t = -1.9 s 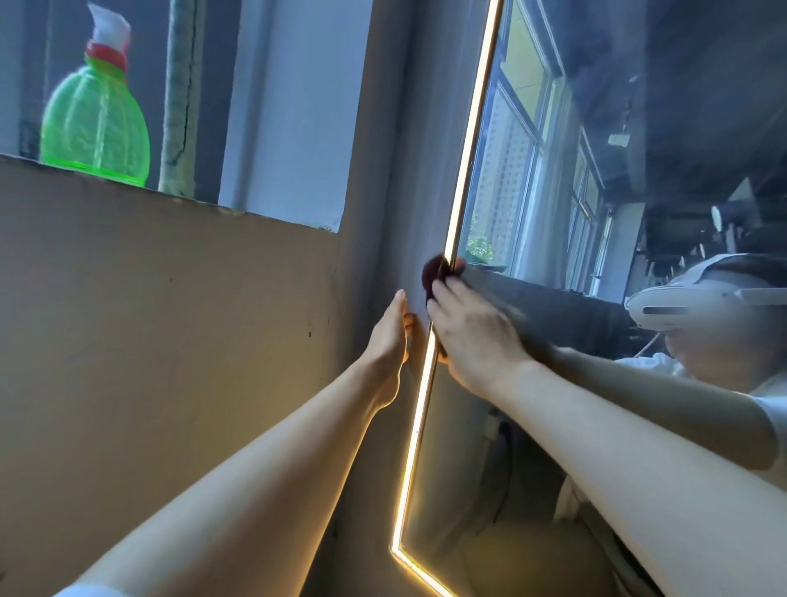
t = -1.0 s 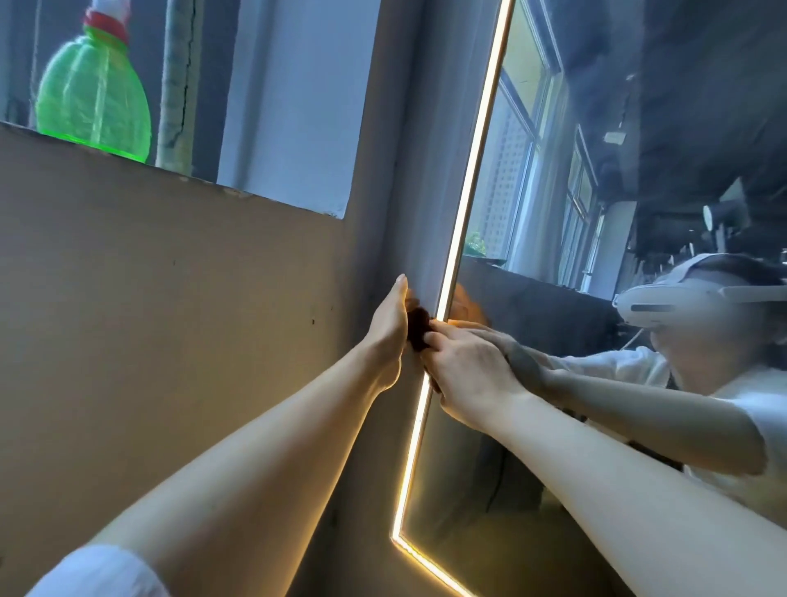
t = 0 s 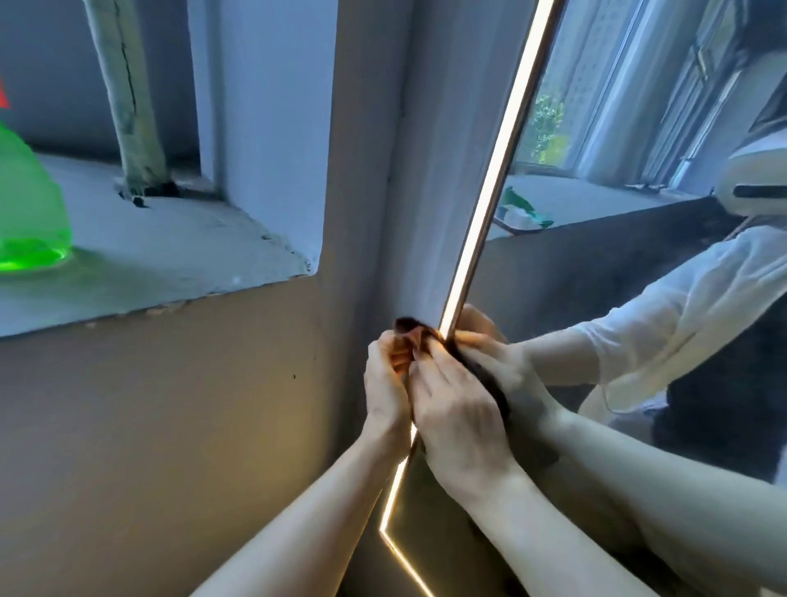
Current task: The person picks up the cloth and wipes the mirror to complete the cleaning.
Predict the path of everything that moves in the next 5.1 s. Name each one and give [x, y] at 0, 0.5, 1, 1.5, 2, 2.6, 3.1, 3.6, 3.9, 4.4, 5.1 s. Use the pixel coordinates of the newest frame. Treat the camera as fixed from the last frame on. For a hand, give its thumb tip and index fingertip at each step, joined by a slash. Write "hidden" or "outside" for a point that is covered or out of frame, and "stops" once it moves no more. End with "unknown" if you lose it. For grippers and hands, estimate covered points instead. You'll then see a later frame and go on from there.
dark reddish-brown cloth: [418, 338] [427, 248] [468, 122] outside outside outside outside outside outside outside outside
left hand: [394, 328]/[431, 342] [391, 258]/[424, 280] [406, 164]/[410, 200] [470, 45]/[480, 89] [448, 36]/[455, 97] outside outside outside outside outside outside
right hand: [429, 393]/[426, 355] [447, 302]/[441, 254] [493, 203]/[484, 145] [564, 92]/[540, 21] [513, 111]/[499, 32] outside/[499, 26] outside outside outside outside outside

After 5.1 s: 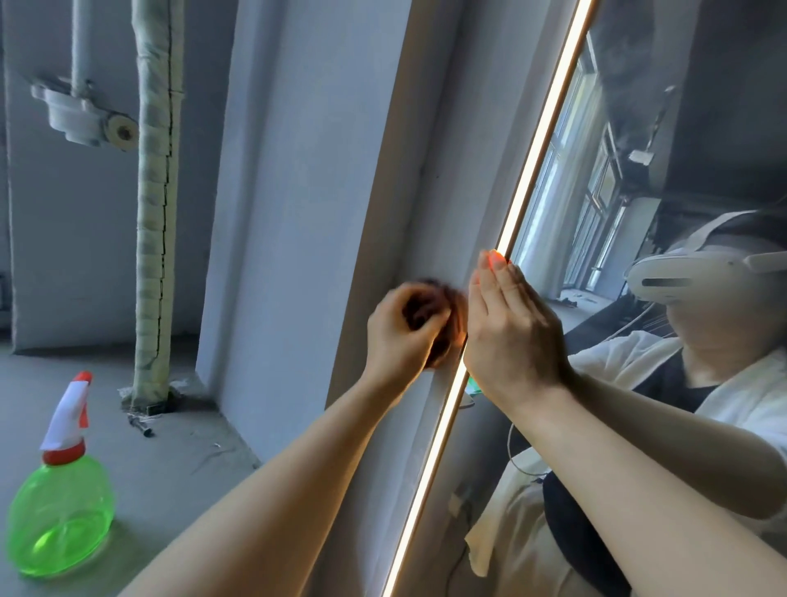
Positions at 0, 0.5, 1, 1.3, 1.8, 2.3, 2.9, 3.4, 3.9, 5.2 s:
dark reddish-brown cloth: [434, 320] [461, 255] [476, 233] [494, 225] [486, 234] [481, 175] [461, 207] [520, 29] outside outside
left hand: [443, 314]/[440, 300] [467, 253]/[463, 234] [496, 188]/[492, 200] [457, 177]/[473, 189] [471, 142]/[491, 166] [452, 171]/[472, 197] [432, 194]/[442, 222] [467, 70]/[479, 103] outside/[530, 14] [526, 10]/outside
right hand: [485, 294]/[481, 274] [496, 280]/[496, 261] [469, 260]/[481, 164] [516, 235]/[506, 204] [511, 268]/[493, 222] [483, 221]/[482, 190] [489, 230]/[475, 213] [531, 47]/[513, 25] outside outside

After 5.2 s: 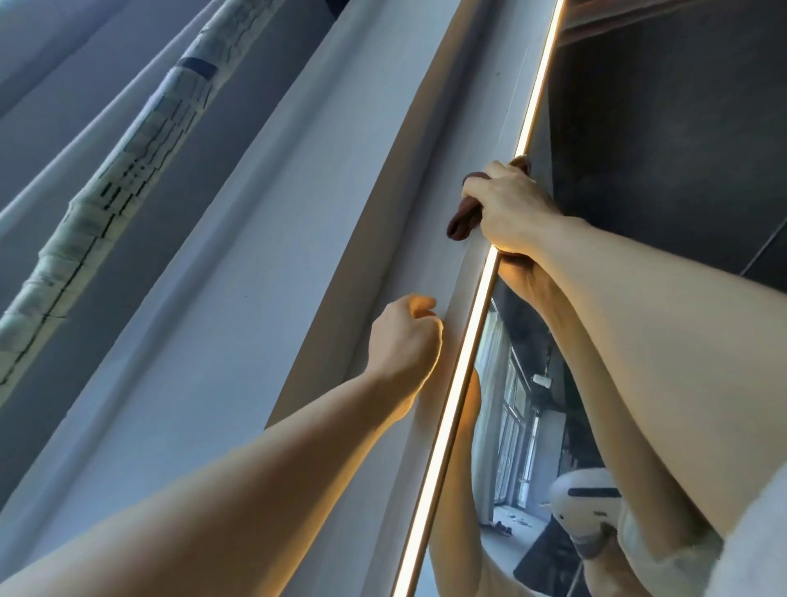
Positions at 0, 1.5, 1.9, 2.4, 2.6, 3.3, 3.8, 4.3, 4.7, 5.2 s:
dark reddish-brown cloth: [472, 207] outside outside outside outside hidden hidden hidden hidden hidden
left hand: [423, 329]/[434, 296] outside outside outside outside unknown
right hand: [483, 205]/[472, 195] outside outside outside outside unknown

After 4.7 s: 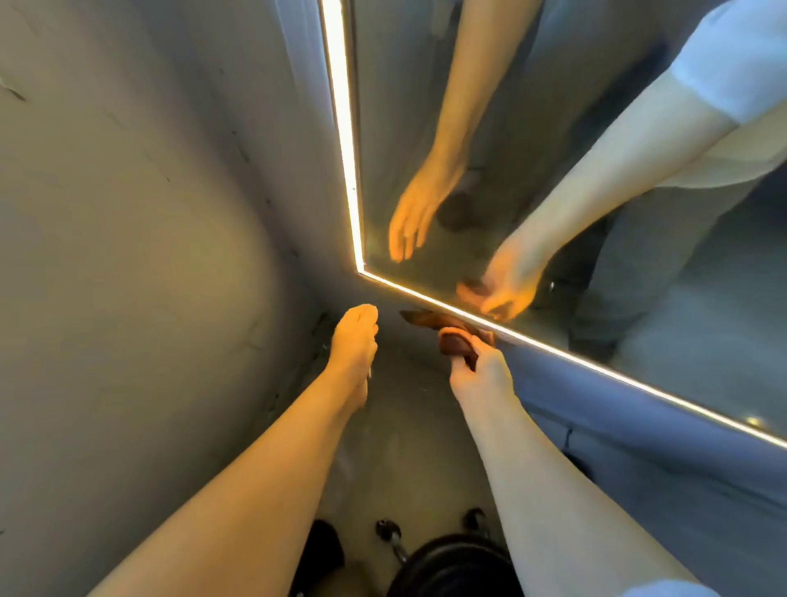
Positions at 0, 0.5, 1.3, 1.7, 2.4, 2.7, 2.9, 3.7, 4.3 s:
dark reddish-brown cloth: [453, 337] [555, 371] [726, 461] outside outside outside outside outside outside
left hand: [373, 319]/[372, 316] [471, 335]/[461, 321] [687, 452]/[685, 427] [774, 479]/[783, 446] outside outside outside outside outside
right hand: [466, 339]/[473, 339] [557, 381]/[564, 368] [732, 462]/[741, 451] outside outside outside outside outside outside

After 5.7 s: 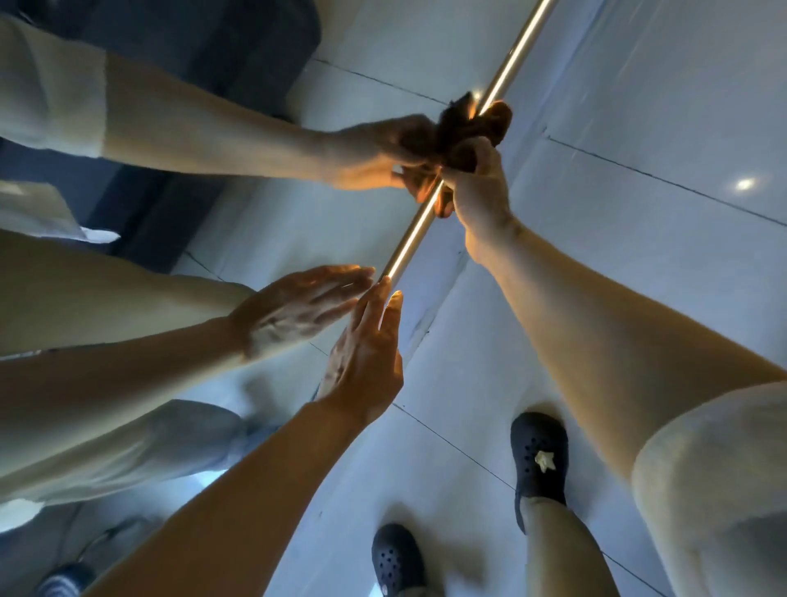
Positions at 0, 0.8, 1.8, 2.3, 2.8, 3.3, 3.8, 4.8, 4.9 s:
dark reddish-brown cloth: [472, 148] [517, 127] outside outside outside hidden hidden hidden hidden
left hand: [385, 344]/[392, 288] [466, 201]/[483, 143] outside outside outside unknown
right hand: [437, 173]/[450, 163] [517, 123]/[517, 111] outside outside outside unknown

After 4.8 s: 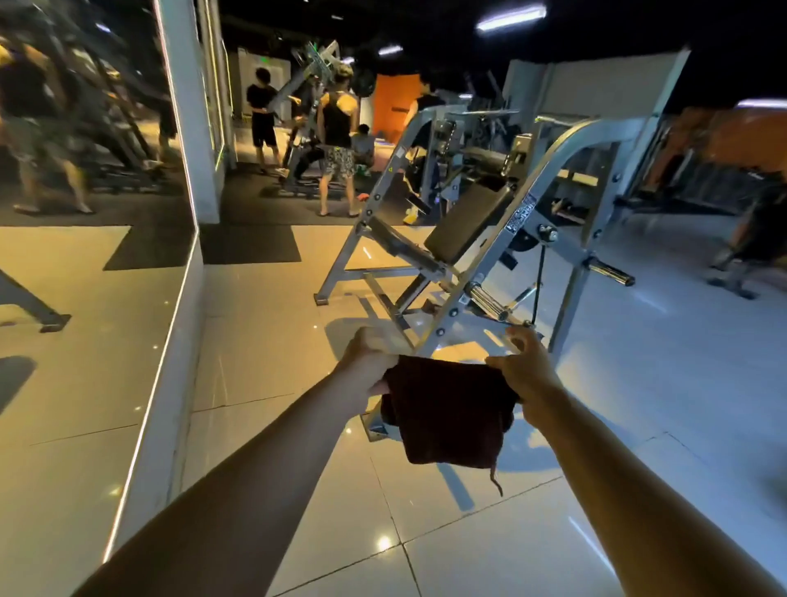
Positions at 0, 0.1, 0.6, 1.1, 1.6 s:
dark reddish-brown cloth: [449, 410] [448, 385] [478, 328] [467, 285] [483, 288]
left hand: [394, 359]/[392, 338] [408, 332]/[418, 324] [455, 300]/[451, 306] [463, 274]/[468, 274] [479, 285]/[486, 278]
right hand: [485, 359]/[500, 331] [481, 343]/[492, 325] [499, 308]/[499, 307] [485, 277]/[484, 277] [488, 295]/[489, 287]

